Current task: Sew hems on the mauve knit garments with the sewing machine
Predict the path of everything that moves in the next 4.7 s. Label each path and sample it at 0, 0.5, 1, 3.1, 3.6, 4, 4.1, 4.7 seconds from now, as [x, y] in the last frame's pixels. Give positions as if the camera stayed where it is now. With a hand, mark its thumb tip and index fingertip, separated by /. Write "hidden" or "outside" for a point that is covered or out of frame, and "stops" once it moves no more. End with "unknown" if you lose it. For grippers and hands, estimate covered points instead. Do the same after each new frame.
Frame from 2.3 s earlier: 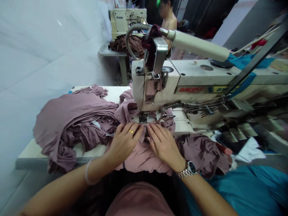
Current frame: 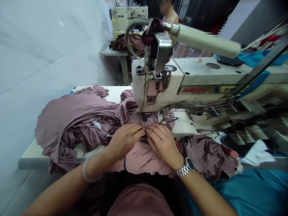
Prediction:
left hand: [142, 134]/[145, 131] [144, 132]/[145, 124] [144, 131]/[144, 124] unknown
right hand: [149, 136]/[145, 130] [149, 130]/[145, 123] [149, 126]/[145, 123] unknown

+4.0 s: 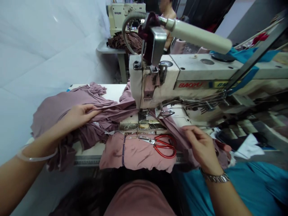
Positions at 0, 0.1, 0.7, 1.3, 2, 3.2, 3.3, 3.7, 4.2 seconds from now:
left hand: [101, 111]/[99, 114] [98, 111]/[96, 114] [98, 114]/[97, 115] [114, 117]/[114, 115] [135, 134]/[142, 124] [136, 131]/[143, 121] [136, 130]/[143, 121] [138, 131]/[142, 126] [140, 129]/[143, 125]
right hand: [183, 132]/[181, 129] [174, 138]/[176, 125] [178, 123]/[175, 120] [171, 129]/[163, 126] [148, 135]/[144, 125] [146, 132]/[144, 122] [145, 131]/[143, 120] [147, 132]/[142, 126] [146, 127]/[142, 122]

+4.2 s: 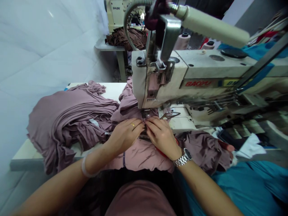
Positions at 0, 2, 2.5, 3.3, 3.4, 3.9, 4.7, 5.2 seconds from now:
mauve knit garment: hidden [126, 93] [124, 105] [127, 112] [127, 109] [126, 110] [124, 111] [124, 111]
left hand: [142, 130]/[144, 125] [122, 88]/[126, 88] [89, 106]/[90, 103] [133, 136]/[137, 119] [137, 130]/[145, 124] [137, 134]/[140, 132] [139, 134]/[145, 125] [139, 134]/[146, 124]

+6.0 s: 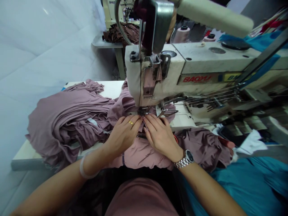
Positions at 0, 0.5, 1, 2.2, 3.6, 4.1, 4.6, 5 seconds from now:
mauve knit garment: hidden hidden hidden hidden [119, 106] [126, 109] [123, 102] [121, 106]
left hand: [137, 128]/[142, 118] [139, 130]/[142, 126] [142, 126]/[142, 119] [142, 127]/[143, 119] [92, 98]/[97, 94] [110, 114]/[110, 112] [111, 108]/[115, 103] [134, 130]/[142, 125]
right hand: [145, 129]/[143, 118] [148, 130]/[144, 126] [147, 123]/[142, 118] [150, 124]/[144, 118] [171, 109]/[171, 108] [220, 122]/[215, 121] [160, 135]/[157, 128] [158, 132]/[152, 120]

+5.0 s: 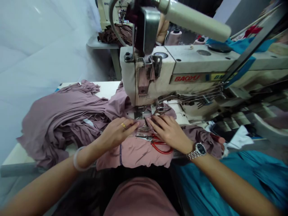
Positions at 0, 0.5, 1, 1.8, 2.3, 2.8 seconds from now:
left hand: [131, 129]/[139, 124] [135, 132]/[141, 123] [134, 131]/[140, 123] [133, 129]/[139, 119] [134, 129]/[139, 124] [137, 126]/[139, 121]
right hand: [154, 130]/[148, 119] [149, 134]/[145, 123] [144, 133]/[141, 125] [143, 129]/[140, 119] [144, 128]/[140, 122] [142, 125]/[139, 119]

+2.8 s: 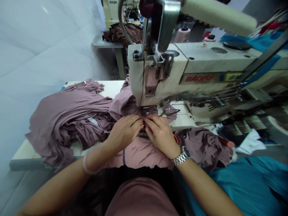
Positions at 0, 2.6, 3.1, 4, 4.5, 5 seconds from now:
mauve knit garment: hidden [124, 96] [121, 107] [119, 109] stops
left hand: [141, 126]/[143, 121] [112, 108]/[119, 97] [100, 102]/[100, 100] [136, 129]/[143, 123] [137, 131]/[137, 130] [137, 132]/[140, 130]

